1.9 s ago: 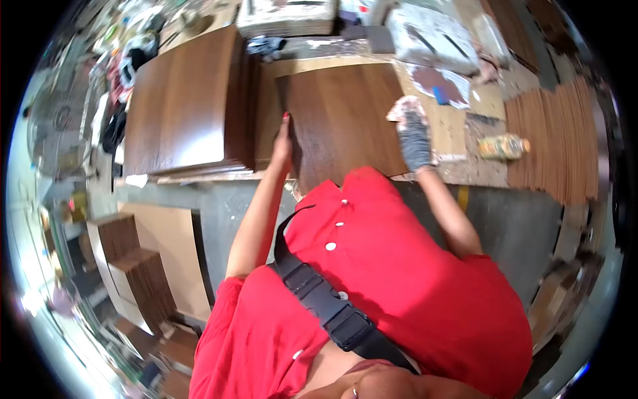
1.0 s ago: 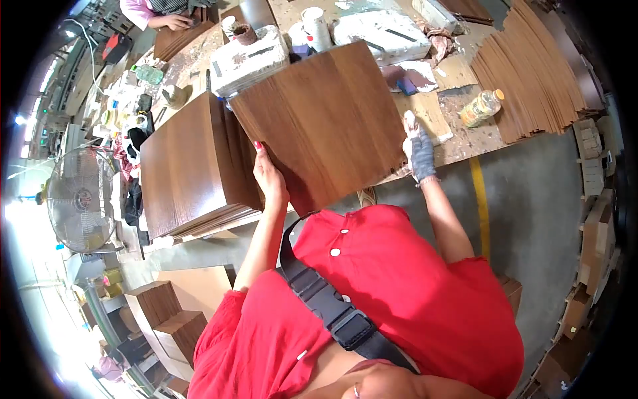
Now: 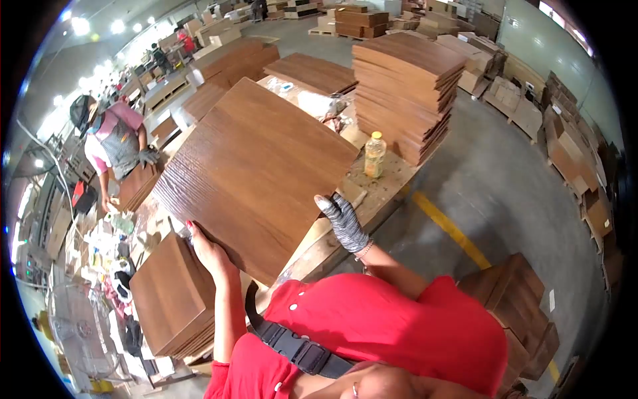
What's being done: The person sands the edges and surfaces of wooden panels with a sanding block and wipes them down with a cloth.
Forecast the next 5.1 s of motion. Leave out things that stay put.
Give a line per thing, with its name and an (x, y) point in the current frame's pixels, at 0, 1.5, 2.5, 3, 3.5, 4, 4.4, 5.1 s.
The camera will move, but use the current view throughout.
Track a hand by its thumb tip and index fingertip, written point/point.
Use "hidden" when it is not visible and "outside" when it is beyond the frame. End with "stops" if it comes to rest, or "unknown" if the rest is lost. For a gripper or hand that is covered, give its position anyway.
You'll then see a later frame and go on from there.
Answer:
brown wooden panel: (254, 175) (427, 50) (402, 50) stops
brown wooden panel: (167, 294) (167, 294) (167, 294) (169, 291) (170, 294) (178, 296) (197, 280) (281, 234)
stained white cloth: hidden (318, 188) (318, 188) (307, 188) (294, 171) (211, 259) (250, 249) (332, 213)
left hand: (187, 224)/(196, 212) (393, 44)/(385, 62) (276, 109)/(287, 140) (159, 322)/(147, 339) (160, 325)/(147, 341) (161, 344)/(176, 348) (177, 331)/(182, 326) (253, 272)/(260, 274)
right hand: (318, 205)/(313, 199) (467, 134)/(456, 129) (368, 168)/(360, 160) (305, 193)/(306, 178) (294, 174)/(293, 173) (209, 260)/(206, 257) (249, 244)/(249, 249) (330, 205)/(326, 203)

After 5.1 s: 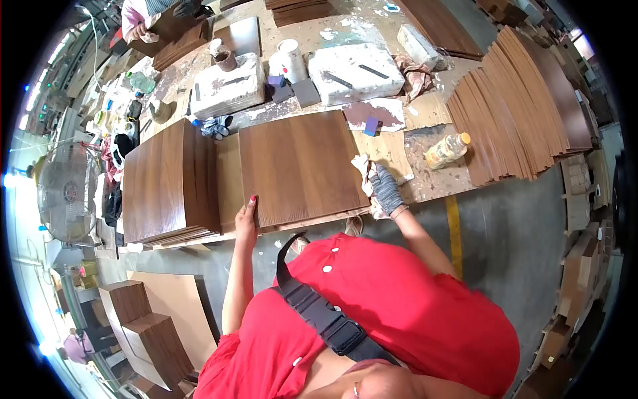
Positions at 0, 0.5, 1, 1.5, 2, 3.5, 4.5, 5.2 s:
stained white cloth: (367, 178) (454, 126) (456, 122) (462, 136) (473, 129) (369, 126) (311, 151) (313, 184)
left hand: (251, 200)/(258, 204) (259, 204)/(245, 203) (255, 199)/(242, 191) (270, 183)/(255, 172) (270, 185)/(258, 175) (255, 216)/(242, 203) (240, 221)/(231, 207) (272, 200)/(273, 180)
right hand: (370, 172)/(367, 166) (465, 134)/(467, 122) (459, 125)/(456, 114) (461, 140)/(461, 130) (470, 135)/(472, 126) (378, 118)/(372, 111) (301, 158)/(298, 144) (305, 190)/(300, 179)

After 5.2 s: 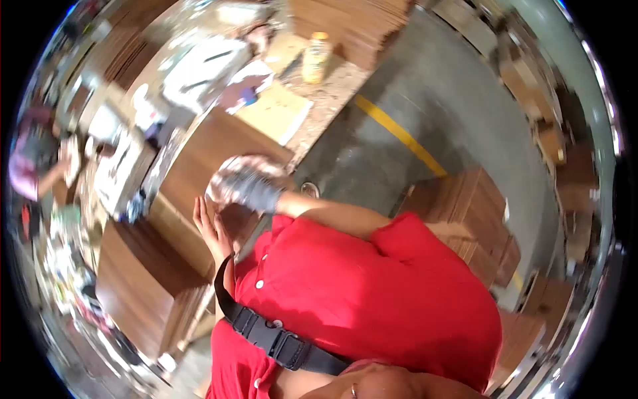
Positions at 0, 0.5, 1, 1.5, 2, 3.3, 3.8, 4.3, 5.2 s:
stained white cloth: (237, 175) (247, 190) (227, 176) (223, 195) (244, 164) (246, 170) (243, 217) (278, 185) (292, 92)
left hand: (215, 214)/(202, 197) (228, 202)/(225, 185) (206, 213)/(192, 198) (204, 219)/(188, 215) (217, 227)/(196, 226) (207, 177)/(198, 164) (224, 151)/(214, 140) (230, 165)/(225, 147) (213, 164)/(202, 153)
right hand: (234, 183)/(223, 178) (259, 192)/(255, 182) (230, 197)/(219, 181) (235, 212)/(220, 208) (251, 182)/(242, 173) (254, 187)/(240, 174) (234, 229)/(234, 211) (261, 204)/(265, 186) (288, 105)/(280, 95)

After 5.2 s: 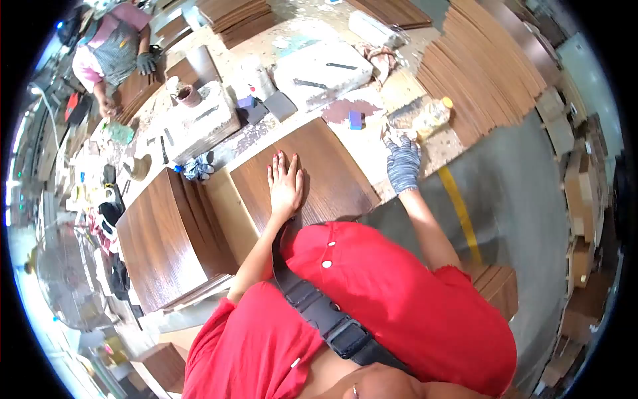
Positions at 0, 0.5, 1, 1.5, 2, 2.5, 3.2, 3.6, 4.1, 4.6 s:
stained white cloth: (399, 140) (389, 149) stops
blue sanding block: (356, 120) (352, 116) (253, 156) (228, 168) (242, 159) (275, 138) (292, 125) (321, 112) (335, 136) (354, 164)
left hand: (301, 172)/(294, 155) (300, 207)/(282, 194) (297, 227)/(279, 218) (285, 220)/(272, 208) (283, 219)/(270, 208) (285, 216)/(271, 204) (288, 213)/(275, 200) unknown
right hand: (392, 152)/(388, 139) (350, 118)/(354, 104) (253, 147)/(249, 152) (225, 170)/(223, 161) (239, 159)/(235, 154) (271, 137)/(272, 133) (290, 125)/(293, 121) (322, 109)/(323, 106) (337, 133)/(336, 126) (359, 164)/(354, 153)

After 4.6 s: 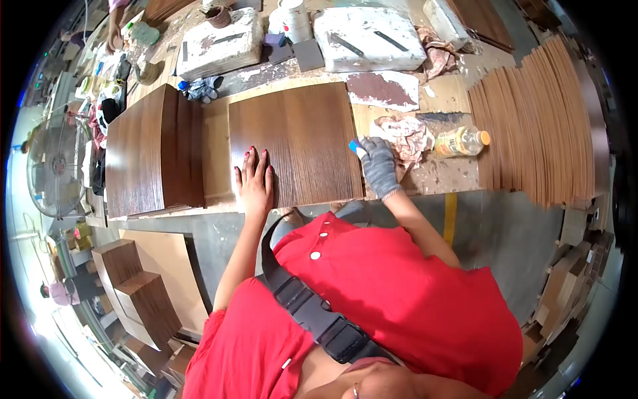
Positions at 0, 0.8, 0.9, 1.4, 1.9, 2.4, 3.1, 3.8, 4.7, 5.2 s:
blue sanding block: (356, 148) (357, 177) (361, 198) (345, 215) (239, 217) (262, 214) (289, 214) (372, 191) (256, 145) (240, 111)
right hand: (360, 151)/(361, 137) (361, 180)/(365, 170) (366, 201)/(370, 188) (341, 223)/(353, 209) (238, 226)/(237, 207) (258, 219)/(263, 204) (286, 218)/(293, 203) (367, 194)/(378, 179) (290, 154)/(287, 137) (269, 106)/(266, 95)

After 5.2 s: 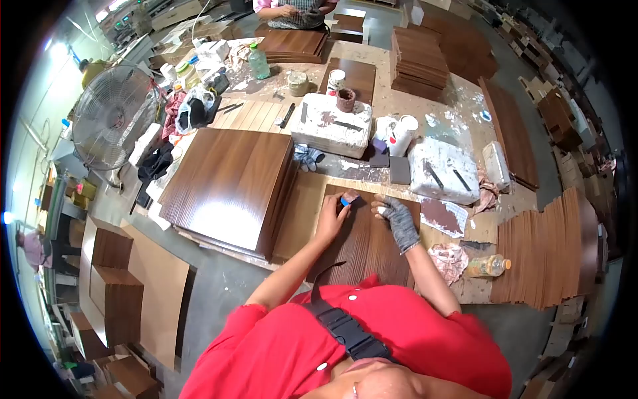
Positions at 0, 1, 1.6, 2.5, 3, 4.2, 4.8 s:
thin putty scraper blade: hidden (348, 95) (353, 92) (368, 116) (361, 196) stops
right hand: (380, 207)/(377, 197) (350, 88)/(354, 90) (358, 87)/(360, 87) (383, 120)/(379, 118) (372, 195)/(371, 191) (371, 206)/(370, 202) (368, 209)/(369, 207)

